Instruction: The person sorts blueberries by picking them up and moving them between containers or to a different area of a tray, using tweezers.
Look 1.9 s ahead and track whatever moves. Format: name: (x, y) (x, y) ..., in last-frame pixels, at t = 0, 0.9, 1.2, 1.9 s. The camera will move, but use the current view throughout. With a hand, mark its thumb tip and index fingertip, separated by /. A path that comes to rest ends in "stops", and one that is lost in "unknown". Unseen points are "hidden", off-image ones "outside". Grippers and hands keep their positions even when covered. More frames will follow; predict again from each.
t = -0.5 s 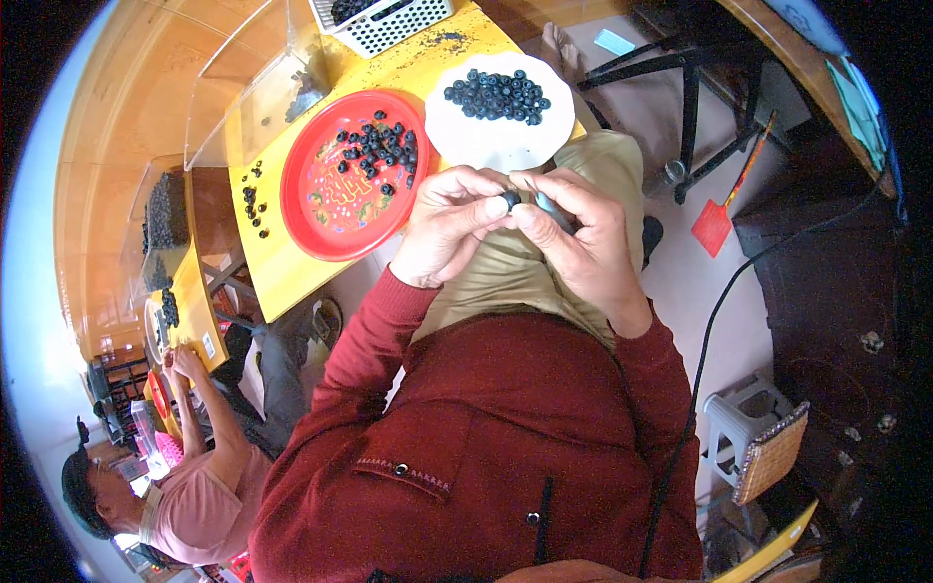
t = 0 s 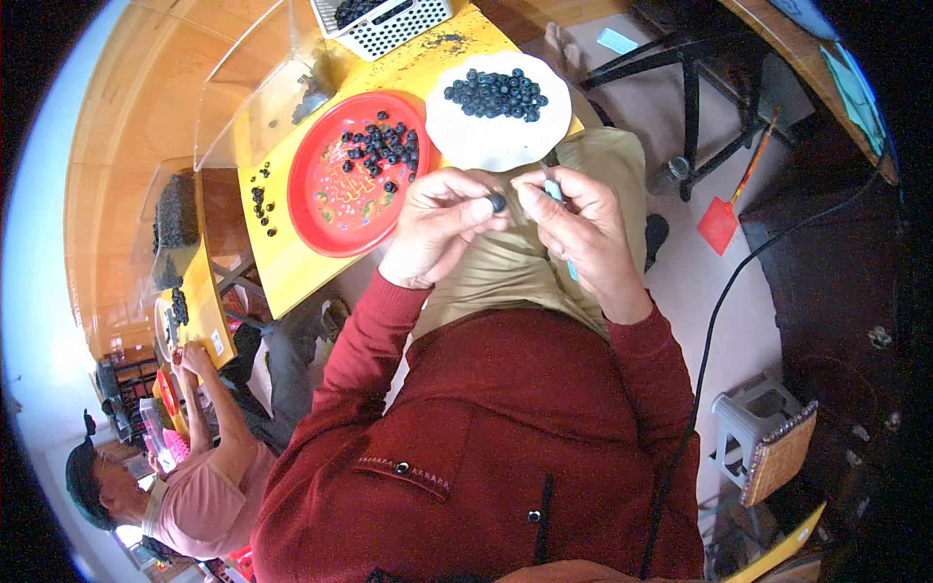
light blue tweezers: (561, 223) (608, 259) (621, 271) (618, 264)
left hand: (481, 207)/(482, 195) (492, 149)/(494, 131) (524, 124)/(532, 112) (514, 142)/(521, 127)
right hand: (528, 190)/(519, 194) (589, 226)/(580, 224) (606, 239)/(597, 234) (600, 231)/(591, 228)

